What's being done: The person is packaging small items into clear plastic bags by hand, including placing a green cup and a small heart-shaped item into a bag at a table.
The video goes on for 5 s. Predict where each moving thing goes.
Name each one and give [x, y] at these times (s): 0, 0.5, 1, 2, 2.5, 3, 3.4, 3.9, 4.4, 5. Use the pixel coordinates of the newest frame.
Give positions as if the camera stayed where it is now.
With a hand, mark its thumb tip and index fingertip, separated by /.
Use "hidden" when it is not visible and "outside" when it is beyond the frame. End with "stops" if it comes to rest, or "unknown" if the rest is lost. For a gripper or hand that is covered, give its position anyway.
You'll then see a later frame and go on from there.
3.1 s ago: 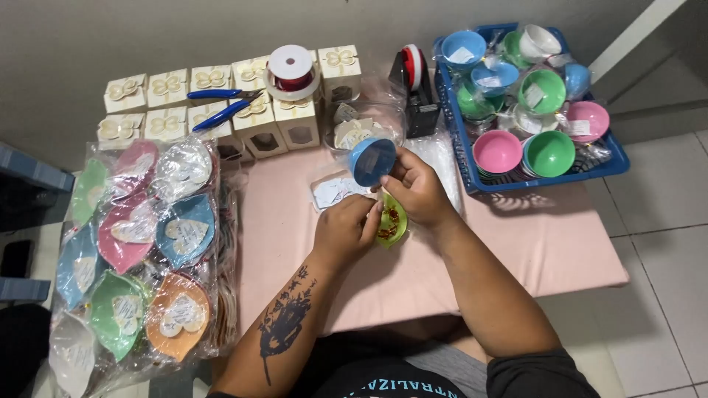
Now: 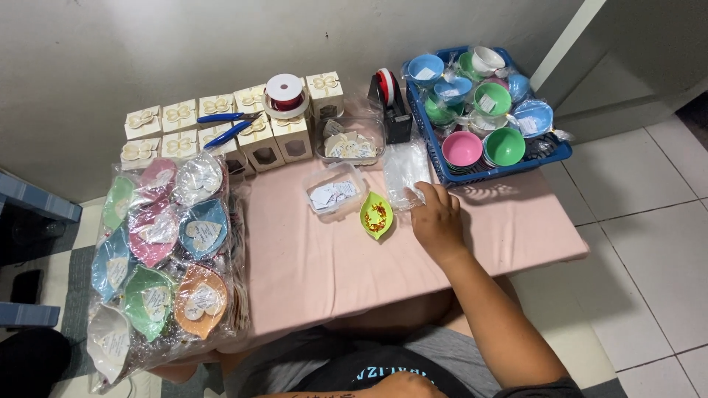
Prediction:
clear plastic bag: hidden hidden hidden [423, 215] [420, 218] [420, 221] [420, 217] [420, 216] [443, 235] [429, 230]
right hand: [418, 206]/[413, 202] [414, 205]/[417, 207] [423, 216]/[426, 215] [443, 224]/[444, 219] [439, 231]/[430, 219] [449, 232]/[434, 222] [433, 235]/[430, 226] [425, 217]/[448, 209] [469, 240]/[480, 222] [457, 215]/[468, 212]

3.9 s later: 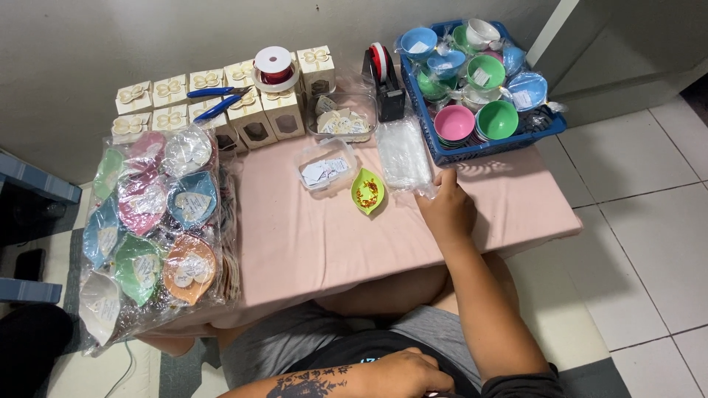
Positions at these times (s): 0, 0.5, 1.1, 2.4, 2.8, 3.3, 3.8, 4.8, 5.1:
clear plastic bag: [414, 192] [435, 210] [419, 203] [337, 178] [329, 175] [337, 190] [335, 182] [338, 177] [326, 167]
left hand: outside outside/[423, 385] [370, 237]/[347, 206] [321, 169]/[339, 149] [325, 174]/[349, 156] [340, 177]/[356, 164] [321, 169]/[343, 156] [335, 174]/[347, 168] [328, 172]/[341, 165]
right hand: [418, 193]/[441, 185] [462, 215]/[473, 197] [448, 187]/[459, 185] [347, 213]/[332, 207] [343, 218]/[331, 206] [346, 215]/[339, 199] [347, 220]/[333, 201] [371, 213]/[360, 198] [503, 130]/[507, 119]

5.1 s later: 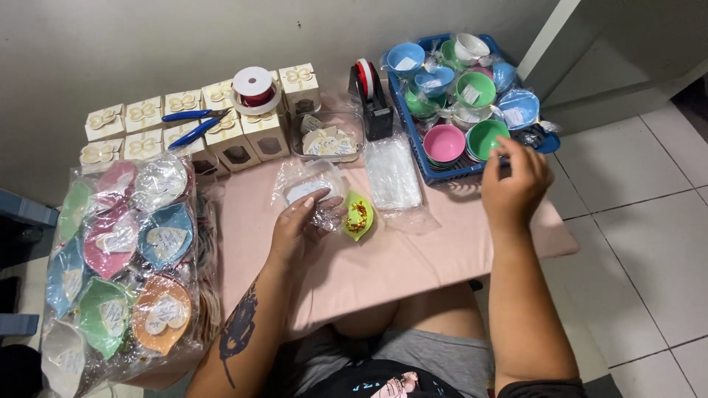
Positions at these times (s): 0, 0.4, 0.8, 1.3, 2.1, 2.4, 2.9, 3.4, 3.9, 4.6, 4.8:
clear plastic bag: [310, 193] [314, 191] [309, 189] [281, 191] [309, 182] [314, 171] [310, 178] stops
small green cup: [487, 139] [488, 140] [488, 138] [373, 162] [326, 184] [326, 173] [327, 179] [327, 178] [323, 181] [321, 186] [318, 188]
left hand: [312, 200]/[326, 190] [317, 203]/[329, 193] [316, 201]/[328, 190] [284, 191]/[294, 178] [307, 185]/[299, 165] [317, 173]/[303, 151] [331, 189]/[307, 160] [324, 188]/[309, 161] [321, 190]/[311, 167] [308, 180]/[301, 164] [307, 179]/[305, 165]
right hand: [494, 153]/[498, 141] [508, 146]/[515, 137] [512, 140]/[514, 137] [399, 152]/[394, 150] [343, 169]/[340, 167] [348, 163]/[346, 160] [343, 166]/[346, 164] [352, 159]/[348, 161] [342, 170]/[348, 169] stops

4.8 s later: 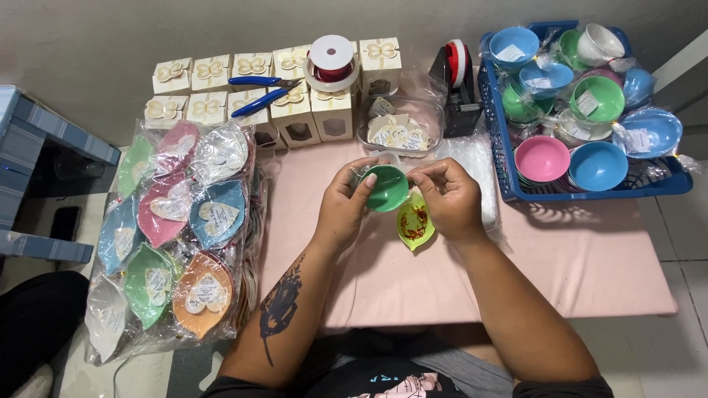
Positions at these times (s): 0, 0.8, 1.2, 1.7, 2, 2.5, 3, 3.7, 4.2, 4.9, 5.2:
clear plastic bag: [382, 180] [341, 168] [341, 168] [342, 168] [346, 168] [362, 173] [365, 178] [366, 180] [371, 180] [380, 178] [384, 178]
small green cup: [384, 188] [334, 166] [336, 166] [337, 165] [340, 165] [353, 172] [356, 179] [362, 181] [365, 179] [370, 180] [371, 185]
small white paper label: hidden hidden hidden hidden [376, 176] [418, 142] [396, 172] [389, 172] [364, 186] [370, 188] [372, 195]
left hand: [375, 177]/[375, 160] [321, 162]/[320, 154] [324, 160]/[324, 153] [324, 159]/[325, 152] [323, 160]/[325, 151] [330, 165]/[341, 152] [344, 169]/[345, 159] [353, 174]/[352, 155] [346, 170]/[344, 149] [391, 193]/[371, 157] [389, 197]/[375, 162]
right hand: [416, 174]/[419, 174] [403, 177]/[398, 170] [391, 181]/[390, 169] [394, 176]/[392, 171] [390, 178]/[389, 176] [428, 142]/[423, 136] [415, 164]/[406, 159] [402, 167]/[404, 158] [396, 173]/[392, 170] [403, 164]/[396, 172] [400, 167]/[398, 177]

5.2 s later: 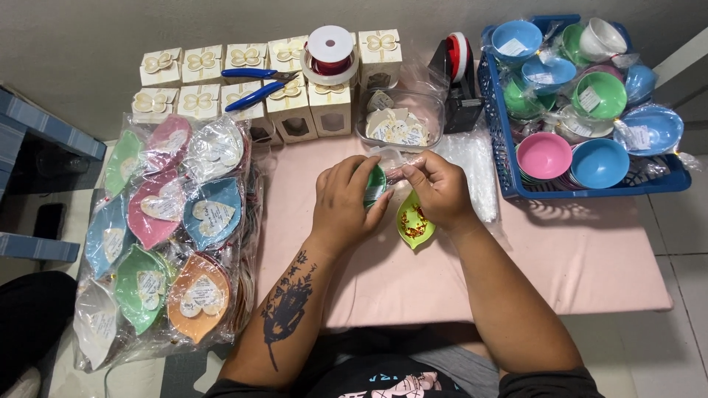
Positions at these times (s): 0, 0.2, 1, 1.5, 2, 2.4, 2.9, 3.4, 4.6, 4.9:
clear plastic bag: [386, 175] [385, 176] [383, 186] [354, 177] [352, 177] [374, 177] [378, 175] [381, 179] stops
small green cup: [373, 182] [370, 182] [373, 198] [346, 178] [350, 180] [365, 185] [370, 187] [374, 192] stops
left hand: [391, 194]/[377, 158] [386, 192]/[375, 158] [370, 183]/[388, 177] [325, 163]/[348, 153] [328, 167]/[348, 152] [358, 178]/[362, 153] [376, 182]/[378, 165] [395, 196]/[389, 168] [383, 196]/[379, 167] [385, 194]/[388, 172]
right hand: [403, 164]/[401, 175] [411, 164]/[405, 177] [397, 189]/[408, 187] [383, 209]/[383, 186] [356, 212]/[355, 182] [373, 197]/[389, 155] [390, 182]/[397, 154] [397, 177]/[407, 159] [388, 182]/[392, 173] [409, 166]/[408, 162]

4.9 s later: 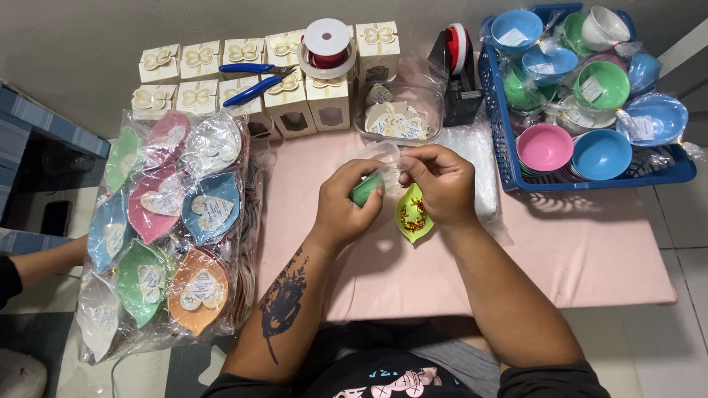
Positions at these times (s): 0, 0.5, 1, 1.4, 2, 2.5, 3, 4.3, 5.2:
clear plastic bag: [377, 174] [373, 171] [368, 170] [354, 178] [361, 173] [362, 177] [369, 182] [379, 174] [380, 182]
small green cup: [366, 189] [363, 186] [357, 183] [347, 183] [350, 185] [353, 189] [360, 195] [370, 179] [365, 185]
left hand: [381, 187]/[384, 166] [376, 186]/[374, 160] [368, 183]/[364, 157] [352, 172]/[357, 154] [358, 169]/[364, 160] [370, 176]/[371, 150] [375, 186]/[376, 146] [377, 178]/[378, 173] [375, 184]/[373, 180]
right hand: [405, 159]/[405, 155] [384, 175]/[385, 172] [385, 174]/[383, 155] [379, 188]/[379, 165] [379, 185]/[377, 160] [399, 175]/[389, 141] [383, 183]/[398, 143] [398, 169]/[389, 164] [383, 197]/[381, 165]

